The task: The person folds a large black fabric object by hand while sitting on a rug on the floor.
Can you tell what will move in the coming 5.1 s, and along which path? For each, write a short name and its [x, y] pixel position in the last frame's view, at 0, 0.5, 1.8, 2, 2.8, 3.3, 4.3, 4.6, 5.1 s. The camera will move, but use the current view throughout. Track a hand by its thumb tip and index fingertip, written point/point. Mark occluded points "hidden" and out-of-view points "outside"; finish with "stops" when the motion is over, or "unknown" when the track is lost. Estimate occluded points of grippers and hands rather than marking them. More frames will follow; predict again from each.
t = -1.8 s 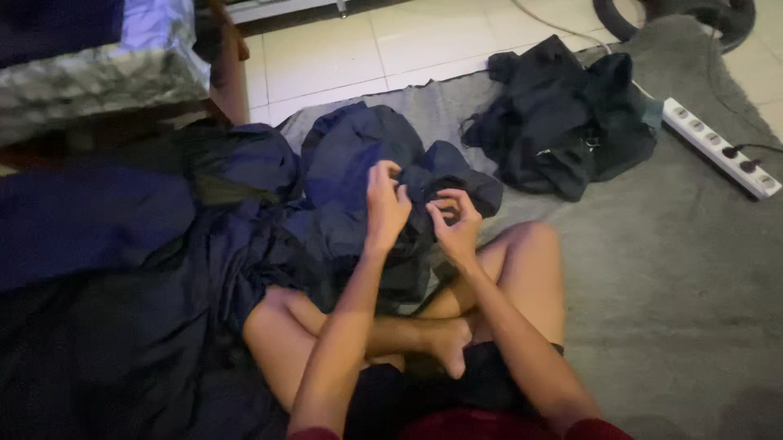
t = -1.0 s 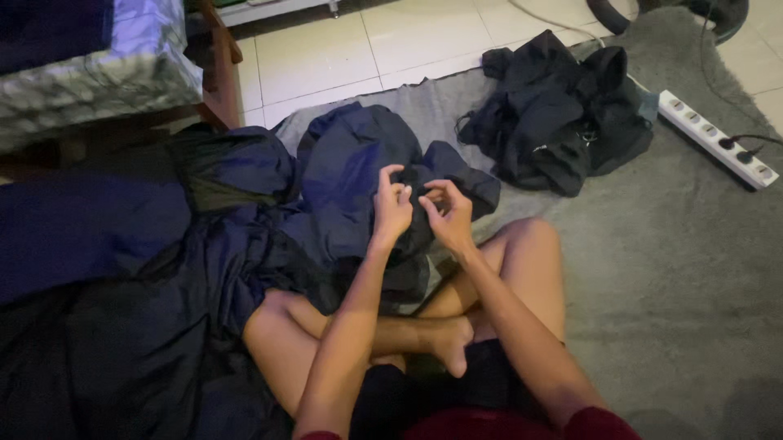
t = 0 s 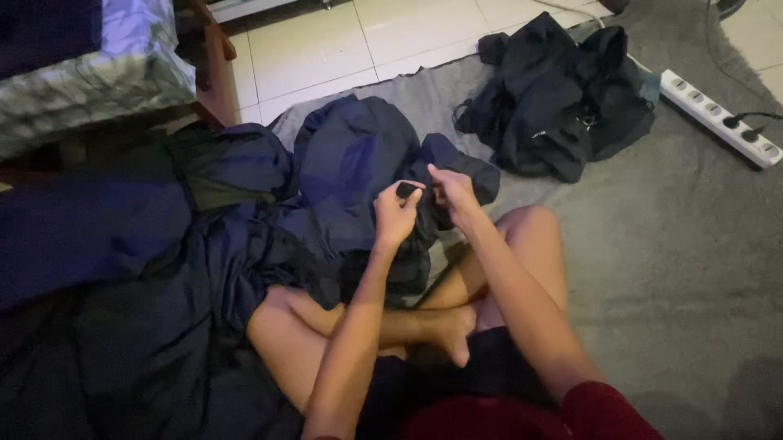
left hand: [425, 192]/[429, 184] [404, 189]/[415, 190] [420, 209]/[421, 200] [421, 212]/[428, 190] [415, 212]/[418, 198] [412, 219]/[426, 209] [420, 205]/[420, 202] [418, 202]/[421, 199] [413, 206]/[412, 191]
right hand: [425, 165]/[427, 178] [428, 141]/[431, 95] [405, 205]/[411, 198] [416, 197]/[420, 195] [412, 205]/[417, 208] [433, 190]/[435, 196] [419, 193]/[423, 195] [424, 181]/[429, 183] [404, 204]/[415, 188]

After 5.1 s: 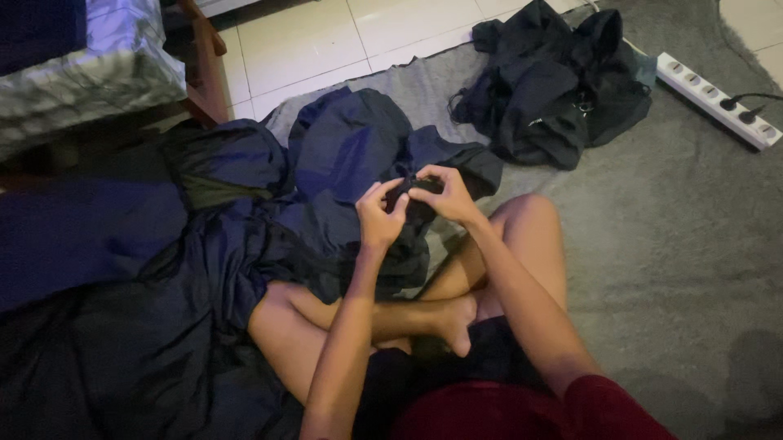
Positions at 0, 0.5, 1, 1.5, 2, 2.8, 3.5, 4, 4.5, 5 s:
large black fabric: [343, 196] [342, 195] [343, 192] [344, 194] [345, 193] [340, 195] [352, 178] [343, 166] [332, 184] [333, 184]
left hand: [408, 197]/[407, 182] [401, 193]/[408, 184] [412, 194]/[411, 184] [415, 196]/[413, 181] [415, 194]/[417, 189] [419, 196]/[412, 173] [363, 204]/[374, 192] [388, 193]/[386, 161] [389, 182]/[386, 153] [397, 187]/[414, 186]
right hand: [400, 195]/[410, 179] [424, 199]/[434, 133] [410, 184]/[418, 180] [414, 186]/[414, 188] [420, 183]/[423, 185] [412, 167]/[424, 168] [415, 182]/[409, 169] [406, 173]/[399, 172] [404, 167]/[391, 154] [396, 164]/[383, 149]

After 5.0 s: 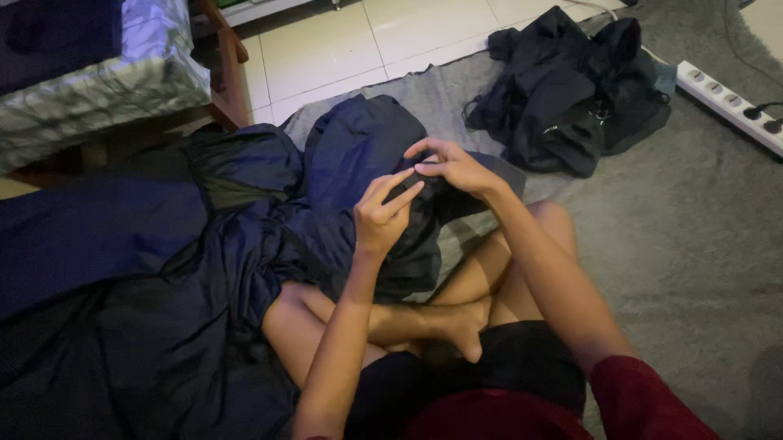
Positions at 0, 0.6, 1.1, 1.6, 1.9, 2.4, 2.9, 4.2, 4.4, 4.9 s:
large black fabric: [349, 189] [348, 194] [347, 188] [347, 189] [348, 191] [363, 201] [372, 201] [404, 204] [384, 182] [390, 200]
left hand: [411, 193]/[428, 193] [430, 204]/[428, 195] [417, 183]/[410, 178] [413, 184]/[412, 177] [418, 185]/[415, 181] [406, 211]/[403, 206] [330, 224]/[327, 195] [410, 177]/[360, 138] [432, 213]/[417, 212] [364, 149]/[354, 136]
right hand: [411, 171]/[398, 156] [410, 169]/[400, 150] [416, 210]/[397, 170] [409, 199]/[405, 162] [409, 208]/[408, 175] [428, 180]/[435, 183] [462, 83]/[461, 87] [418, 160]/[415, 128] [418, 149]/[436, 110] [416, 168]/[420, 180]

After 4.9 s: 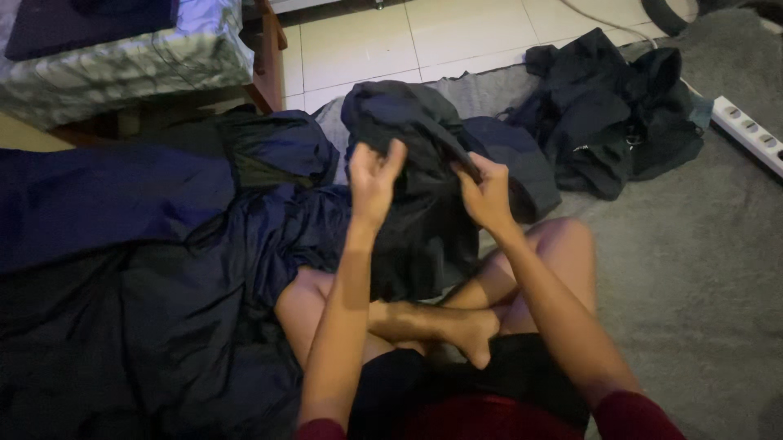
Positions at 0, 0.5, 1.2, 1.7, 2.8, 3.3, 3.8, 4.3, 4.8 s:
large black fabric: [422, 196] [432, 191] [418, 237] [416, 227] [415, 227] [421, 238] [426, 244] [432, 240] [428, 235]
left hand: [405, 142]/[396, 129] [399, 224]/[415, 179] [409, 182]/[404, 168] [387, 254]/[421, 244] [340, 259]/[337, 257] [443, 274]/[418, 272] [415, 224]/[396, 188] [405, 223]/[381, 201] [351, 190]/[356, 182]
right hand: [451, 167]/[453, 180] [429, 235]/[462, 142] [429, 201]/[409, 187] [466, 127]/[484, 105] [480, 228]/[509, 226] [451, 259]/[456, 253] [438, 224]/[438, 199] [436, 197]/[438, 176] [500, 183]/[516, 162]

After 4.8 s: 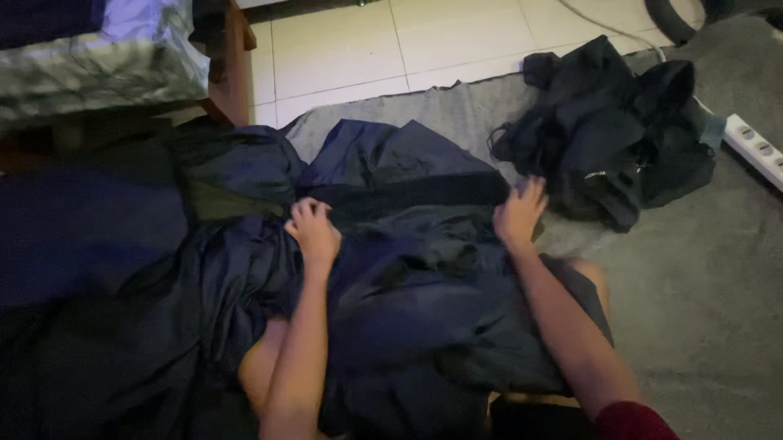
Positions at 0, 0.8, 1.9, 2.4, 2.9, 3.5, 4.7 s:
left hand: [327, 220]/[333, 211] [373, 224]/[369, 215] [371, 222]/[366, 222] [350, 208]/[350, 213] [376, 226]/[369, 223] [344, 216]/[327, 188] [328, 232]/[328, 233]
right hand: [495, 209]/[513, 186] [447, 199]/[451, 189] [402, 192]/[398, 179] [449, 221]/[450, 203] [419, 229]/[415, 207] [478, 200]/[486, 196] [501, 195]/[502, 197]

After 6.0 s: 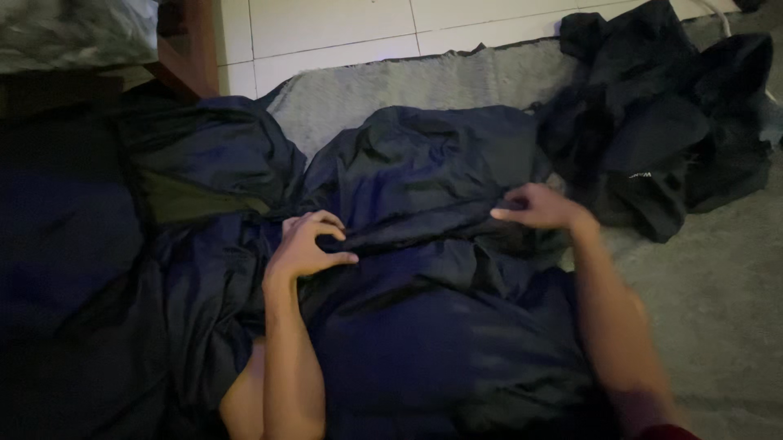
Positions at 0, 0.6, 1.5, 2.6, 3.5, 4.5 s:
left hand: [356, 266]/[344, 251] [310, 213]/[312, 221] [329, 199]/[323, 215] [366, 222]/[364, 209] [343, 179]/[339, 170] [328, 205]/[300, 218]
right hand: [494, 222]/[507, 223] [528, 158]/[540, 166] [525, 169]/[533, 178] [473, 174]/[474, 152] [467, 134]/[467, 136] [512, 165]/[514, 161]

